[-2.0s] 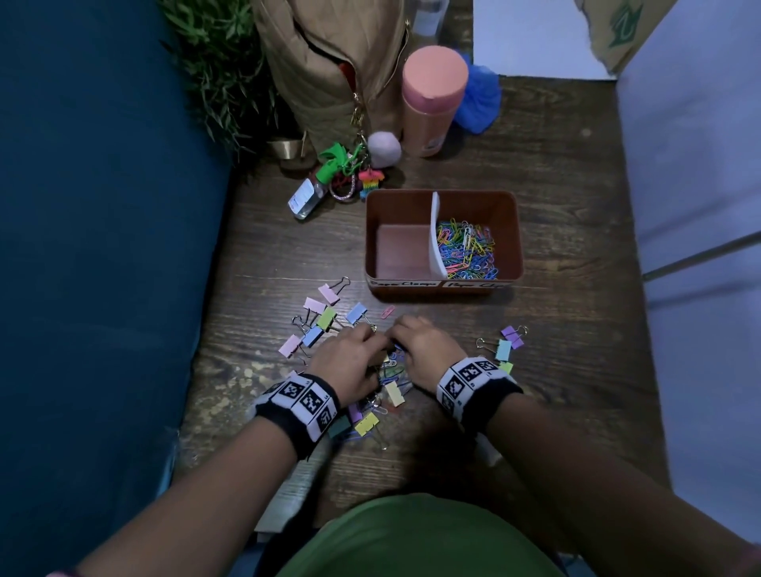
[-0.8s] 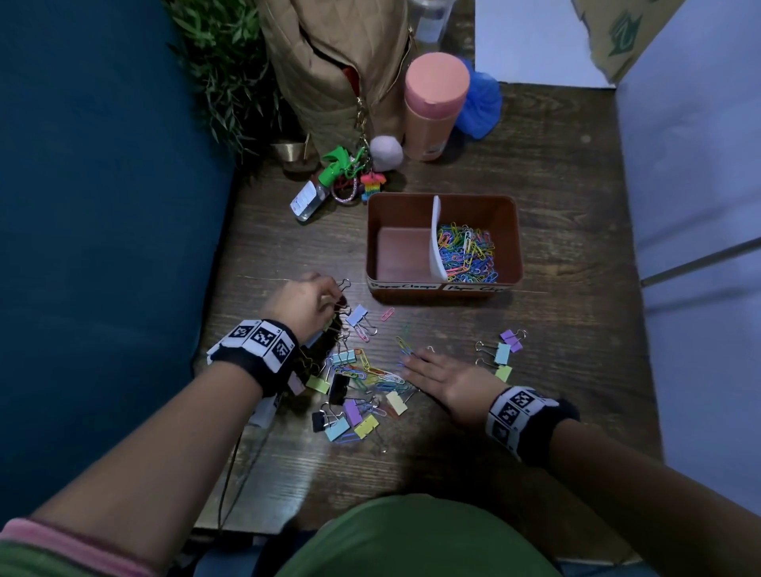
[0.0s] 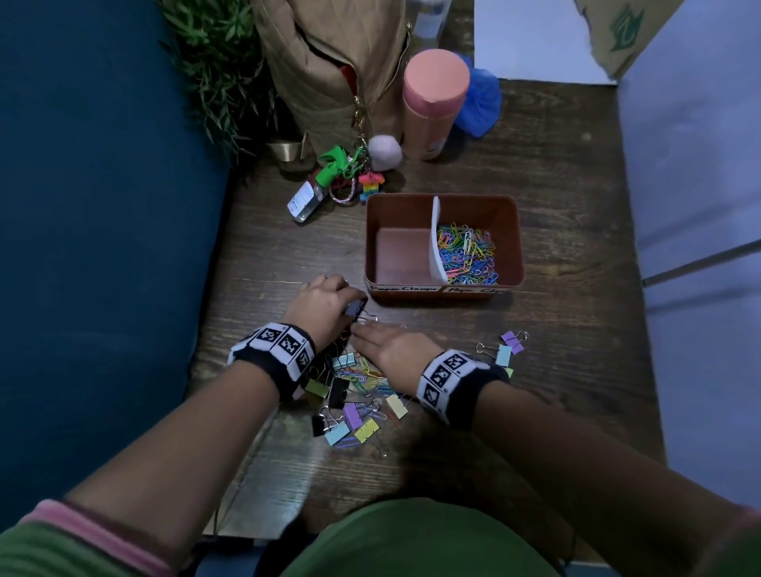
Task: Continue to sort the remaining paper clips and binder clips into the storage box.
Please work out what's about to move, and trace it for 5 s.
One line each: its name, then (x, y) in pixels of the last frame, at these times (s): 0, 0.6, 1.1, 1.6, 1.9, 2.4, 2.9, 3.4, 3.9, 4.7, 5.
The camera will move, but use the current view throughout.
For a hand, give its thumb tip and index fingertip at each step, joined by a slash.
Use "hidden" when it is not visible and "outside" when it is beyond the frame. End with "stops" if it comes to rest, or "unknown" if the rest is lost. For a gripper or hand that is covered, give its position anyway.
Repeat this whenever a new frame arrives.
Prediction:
bunch of colored paper clips: (370, 379) (431, 370) (453, 375) (501, 331) (515, 248) hidden hidden hidden hidden hidden hidden
small bunch of paper clips: hidden hidden hidden (476, 394) (476, 394) (476, 394) (429, 397) (414, 386) (493, 264) hidden hidden
left hand: (352, 315)/(362, 294) (422, 399)/(409, 355) (425, 371)/(425, 357) (432, 339)/(435, 336) (479, 245)/(474, 233) (390, 373)/(388, 369) (394, 382)/(401, 369) (388, 364)/(384, 359) (465, 262)/(461, 260) (435, 412)/(408, 379) (421, 401)/(408, 372)
right hand: (384, 352)/(350, 329) (437, 403)/(422, 333) (449, 379)/(445, 373) (484, 334)/(480, 330) (495, 248)/(499, 236) (462, 390)/(451, 372) (425, 385)/(421, 362) (434, 367)/(423, 357) (442, 374)/(436, 366) (464, 362)/(471, 358) (448, 403)/(429, 371)

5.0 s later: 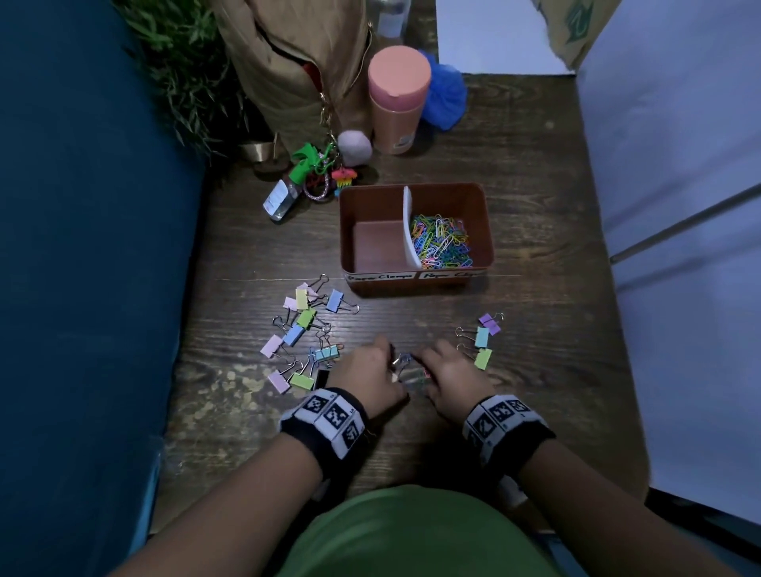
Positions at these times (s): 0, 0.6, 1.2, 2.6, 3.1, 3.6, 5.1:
small bunch of paper clips: (410, 369) (403, 373) (396, 377) hidden hidden hidden hidden
left hand: (404, 385)/(390, 358) (309, 341)/(308, 331) (370, 391)/(363, 386) (382, 377)/(382, 369) (393, 384)/(392, 375) (418, 362)/(414, 360) (431, 240)/(426, 230)
right hand: (431, 386)/(411, 357) (373, 406)/(344, 386) (410, 395)/(400, 344) (435, 323)/(438, 318) (437, 387)/(432, 383) (440, 394)/(436, 391) (437, 346)/(429, 339)

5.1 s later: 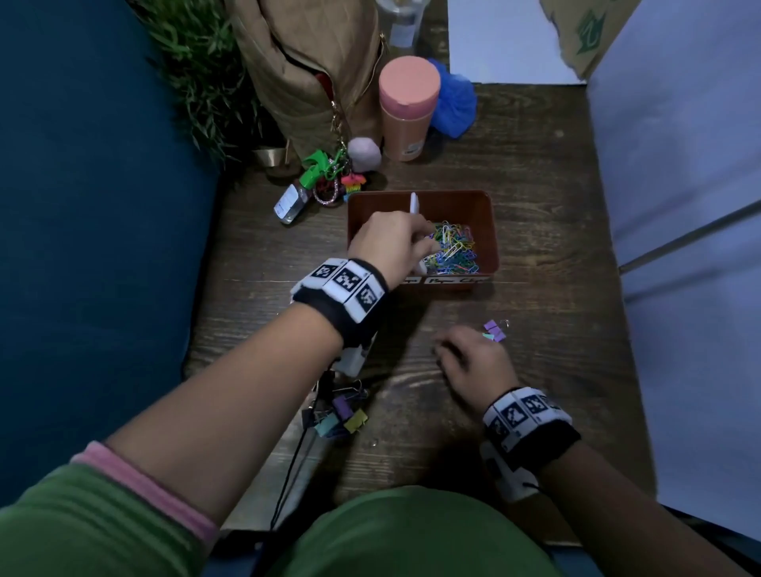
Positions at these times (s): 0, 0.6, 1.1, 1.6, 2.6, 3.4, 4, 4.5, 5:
pale yellow binder clip: (324, 343) (324, 343) (324, 343) (324, 343) (324, 343) (324, 343) (311, 332) (300, 323) (277, 323)
yellow binder clip: (356, 421) (392, 410) (420, 401) (430, 404) (450, 410) stops
purple binder clip: (342, 408) (356, 404) (406, 386) (405, 389) (495, 388) stops
light blue binder clip: (327, 425) (329, 423) (369, 456) stops
teal binder clip: (344, 357) (344, 357) (344, 357) (344, 357) (344, 357) (344, 357) (352, 346) (358, 337) (347, 339)
green binder clip: hidden (310, 383) (350, 390) (348, 397) (330, 393) (291, 416) stops
small black binder clip: (309, 418) (296, 370) hidden hidden hidden hidden hidden (294, 436) (294, 436)
large blue paper clip: hidden (341, 433) (341, 433) (341, 433) (341, 433) (345, 436) (361, 437) stops
left hand: (437, 246)/(432, 236) (305, 385)/(306, 359) (343, 403)/(348, 384) (337, 406)/(348, 388) (338, 406)/(329, 385) (294, 428)/(293, 408) (330, 348)/(325, 331) (302, 333)/(299, 321) (316, 351)/(323, 343)
right hand: (441, 351)/(433, 343) (377, 422)/(347, 417) (430, 411)/(414, 389) (415, 409)/(398, 385) (392, 434)/(385, 423) (375, 452)/(348, 439) (352, 345)/(345, 323) (382, 331)/(369, 334) (369, 338)/(357, 332)

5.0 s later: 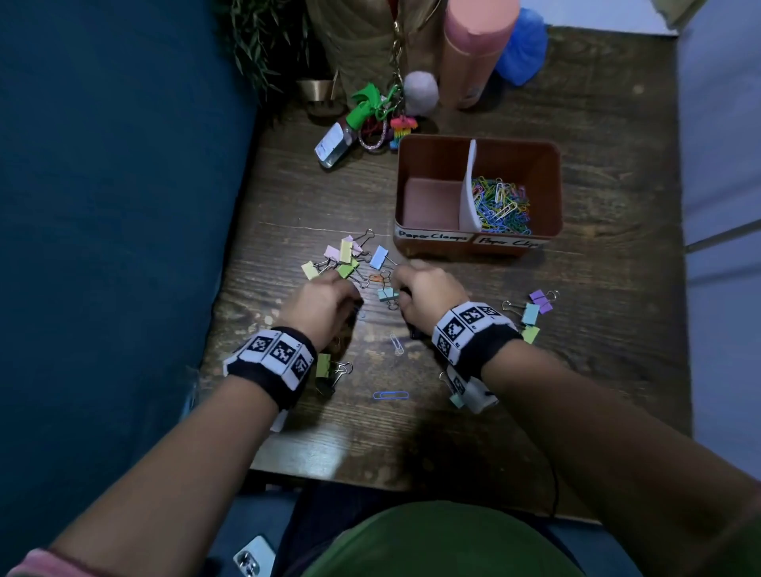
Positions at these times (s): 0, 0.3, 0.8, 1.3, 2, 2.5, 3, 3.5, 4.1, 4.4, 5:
large black binder clip: (418, 324) (418, 324) (418, 324) (418, 324) (428, 329) (465, 324) stops
teal binder clip: (388, 294) (378, 303) (463, 289) (473, 290) stops
large blue paper clip: (391, 395) (391, 395) (391, 395) (391, 395) hidden hidden hidden hidden hidden (401, 306) hidden
orange and yellow paper clips: hidden hidden (426, 291) (426, 291) (426, 291) (426, 291) hidden hidden (430, 298) (458, 265) (519, 193)
left hand: (351, 305)/(358, 297) (348, 316)/(352, 309) (378, 341)/(396, 325) (385, 341)/(388, 328) (392, 389)/(391, 383) (372, 326)/(375, 316) (388, 295)/(392, 287) (381, 294)/(386, 286) (381, 315)/(387, 306) (393, 304)/(397, 301) (505, 192)/(508, 190)
right hand: (407, 296)/(395, 289) (393, 298)/(383, 295) (474, 295)/(472, 282) (459, 349)/(446, 340) (438, 346)/(432, 332) (424, 370)/(421, 361) (434, 296)/(427, 291) (432, 304)/(419, 289) (441, 299)/(430, 294) (458, 270)/(451, 269) (526, 195)/(532, 196)

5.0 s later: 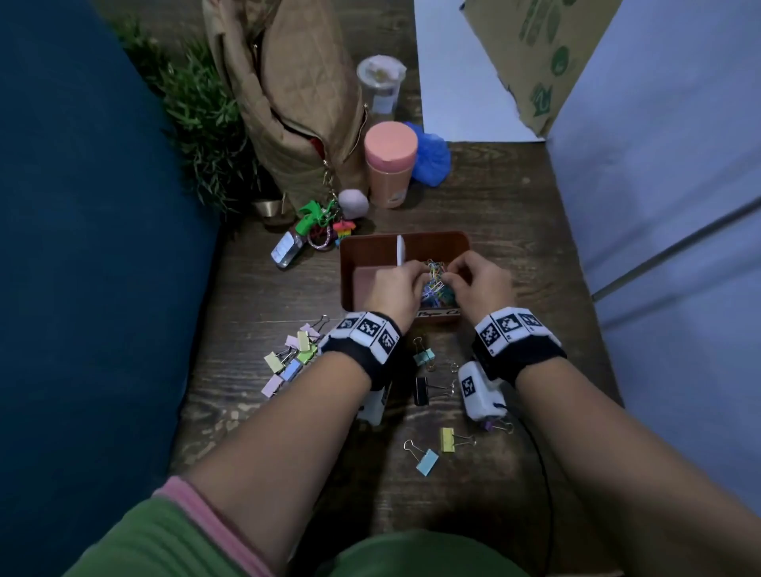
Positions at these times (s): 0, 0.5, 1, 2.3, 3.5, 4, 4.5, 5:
yellow binder clip: (447, 440) hidden hidden (389, 309) (357, 283) stops
purple binder clip: (488, 415) (488, 415) (488, 415) hidden (468, 400) (379, 294) (379, 308) (379, 308)
light blue binder clip: (427, 462) (427, 462) (417, 455) hidden (386, 275) stops
large black binder clip: (421, 391) (421, 391) (421, 391) (421, 391) (421, 391) (421, 391) (417, 381) (402, 375)
teal binder clip: (424, 356) (424, 356) (424, 356) (424, 356) (424, 356) (424, 356) (428, 350) (405, 320)
green binder clip: hidden hidden (298, 455) (338, 447) hidden hidden (348, 419) (345, 400)
pink binder clip: (277, 430) (277, 430) hidden (313, 407) hidden hidden hidden hidden
green binder clip: (478, 392) (478, 392) (478, 392) hidden hidden (371, 289) stops
left hand: (426, 276)/(430, 273) (356, 425)/(358, 420) (310, 476)/(302, 441) (358, 464)/(334, 425) (349, 442)/(342, 433) (343, 428)/(340, 403) (332, 413)/(337, 416) (357, 420)/(348, 397)
right hand: (444, 275)/(449, 275) (431, 441)/(432, 435) (420, 466)/(405, 439) (386, 334)/(378, 320) (468, 407)/(465, 390) (373, 308)/(376, 265) (418, 397)/(412, 360) (406, 389)/(398, 376)

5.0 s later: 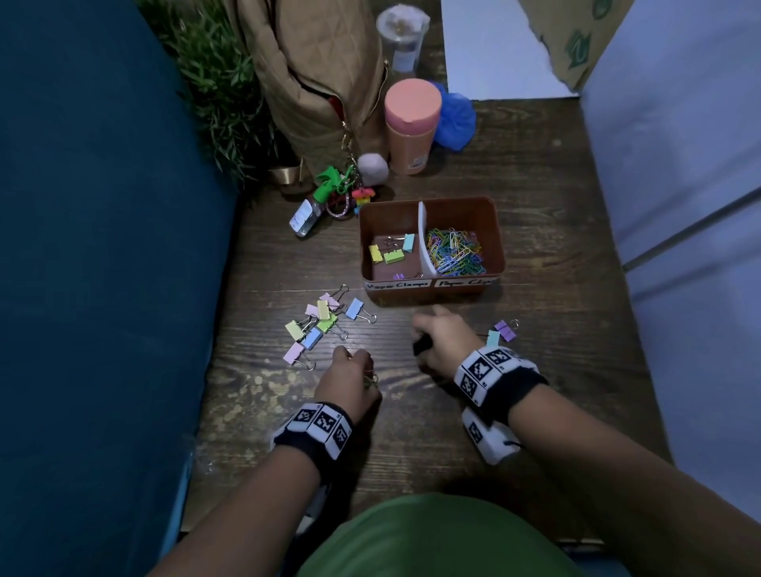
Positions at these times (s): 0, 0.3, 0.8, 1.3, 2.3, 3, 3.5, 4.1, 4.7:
blue binder clip: (354, 308) (354, 308) (354, 308) (354, 308) (354, 308) hidden hidden hidden (381, 378)
large black binder clip: (422, 344) (393, 242) (390, 245) (388, 248) (388, 248) hidden hidden hidden hidden
teal binder clip: (425, 290) (411, 272) (386, 239) (386, 239) (386, 239) hidden hidden hidden hidden
green binder clip: (364, 368) (362, 357) (410, 264) (414, 269) stops
purple binder clip: (505, 331) (509, 325) (516, 316) (467, 297) (379, 262) stops
light blue binder clip: (492, 339) (492, 339) (492, 339) (471, 350) (400, 261) stops
green binder clip: (327, 322) (327, 322) (327, 322) (327, 322) (327, 322) (349, 339) (370, 354) (385, 386) (385, 386)
pink binder clip: (331, 302) (331, 302) (331, 302) (331, 302) (331, 302) (331, 302) (331, 302) (331, 302) (371, 301)
pink binder clip: (312, 310) (312, 310) (312, 310) (312, 310) (312, 310) (324, 324) (332, 333) hidden hidden
left hand: (377, 387)/(368, 365) (372, 366)/(364, 355) (405, 248)/(392, 215) (322, 360)/(298, 319) (319, 341)/(322, 342) (319, 263)/(326, 242) (336, 360)/(333, 328) (326, 338)/(327, 340) (378, 326)/(363, 303)
right hand: (426, 357)/(418, 344) (387, 256)/(376, 229) (498, 324)/(500, 307) (477, 358)/(462, 339) (398, 315)/(390, 309) (357, 320)/(327, 309) (400, 351)/(376, 340) (418, 357)/(394, 346) (390, 401)/(369, 386)

